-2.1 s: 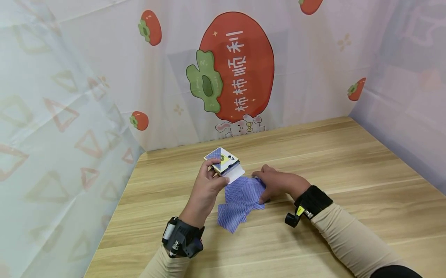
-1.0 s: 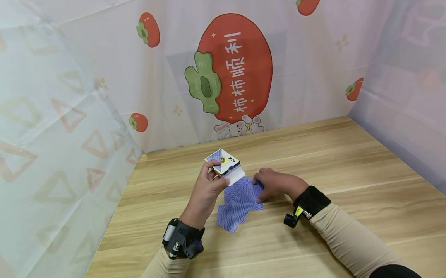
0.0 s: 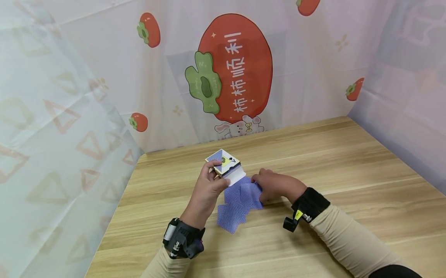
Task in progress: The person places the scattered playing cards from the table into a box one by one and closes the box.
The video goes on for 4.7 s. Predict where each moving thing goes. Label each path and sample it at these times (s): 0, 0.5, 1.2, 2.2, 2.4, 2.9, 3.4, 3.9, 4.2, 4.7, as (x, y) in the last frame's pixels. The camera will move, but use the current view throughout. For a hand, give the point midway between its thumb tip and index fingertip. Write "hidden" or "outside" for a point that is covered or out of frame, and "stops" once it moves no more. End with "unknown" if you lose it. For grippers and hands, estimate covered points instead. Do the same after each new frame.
blue-backed playing card: (252, 192) (250, 191) (249, 193) (251, 175) (251, 175) (246, 172) (245, 171) (243, 173) (239, 173) (239, 175)
right hand: (254, 193) (251, 191) (245, 196) (246, 180) (245, 180) (241, 178) (241, 177) (240, 178) (238, 179) (233, 181)

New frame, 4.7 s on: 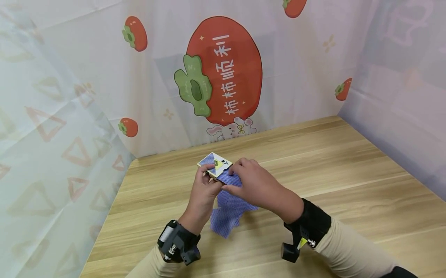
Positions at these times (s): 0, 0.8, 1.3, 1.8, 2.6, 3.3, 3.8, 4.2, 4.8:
small pile of blue-backed cards: (224, 222) (224, 222) (224, 222) (224, 222) (224, 222) (223, 222) (224, 232) (229, 228) (229, 228)
right hand: (224, 184) (229, 174) (234, 171) (244, 168) (240, 184) (219, 212) (217, 235) (232, 226) (246, 208)

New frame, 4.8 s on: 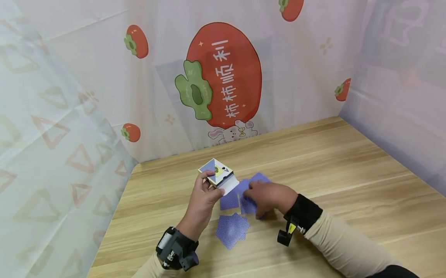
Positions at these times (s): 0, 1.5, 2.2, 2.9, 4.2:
blue-backed playing card: (255, 192) (260, 192) (259, 191) (257, 188) (238, 184)
right hand: (248, 210) (258, 199) (254, 198) (251, 189) (234, 188)

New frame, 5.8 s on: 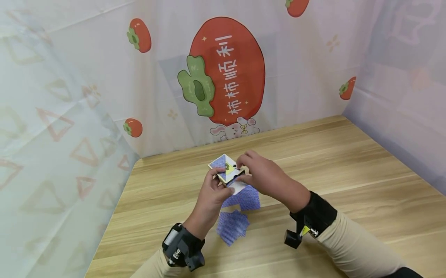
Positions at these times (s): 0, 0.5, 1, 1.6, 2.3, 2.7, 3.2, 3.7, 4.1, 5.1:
blue-backed playing card: (260, 178) (260, 178) (260, 178) (263, 179) (255, 183) (254, 185) (254, 185) (255, 185) (254, 181) (251, 174)
right hand: (234, 178) (243, 170) (258, 174) (265, 183) (254, 185) (252, 186) (256, 186) (256, 186) (255, 182) (248, 177)

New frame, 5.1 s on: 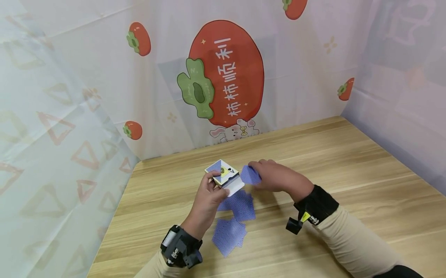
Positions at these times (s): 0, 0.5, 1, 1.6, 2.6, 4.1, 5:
blue-backed playing card: (251, 175) (253, 171) (243, 181) (236, 180) (232, 181) hidden hidden
right hand: (248, 178) (250, 175) (241, 187) (234, 185) (228, 185) (246, 187) (229, 199)

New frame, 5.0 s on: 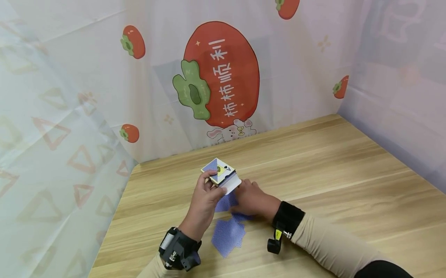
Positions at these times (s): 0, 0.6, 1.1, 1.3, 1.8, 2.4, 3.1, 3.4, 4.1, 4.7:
blue-backed playing card: (236, 202) (236, 205) (246, 200) (248, 194) (258, 184) (265, 172) (252, 168) (246, 174) (233, 182) (230, 183)
few overlapping blue-backed cards: (243, 214) (250, 216) (260, 210) (264, 207) (273, 198) (279, 195) stops
right hand: (227, 199) (230, 203) (241, 200) (245, 197) (254, 184) (264, 171) (246, 174) (240, 183) (231, 189) (227, 189)

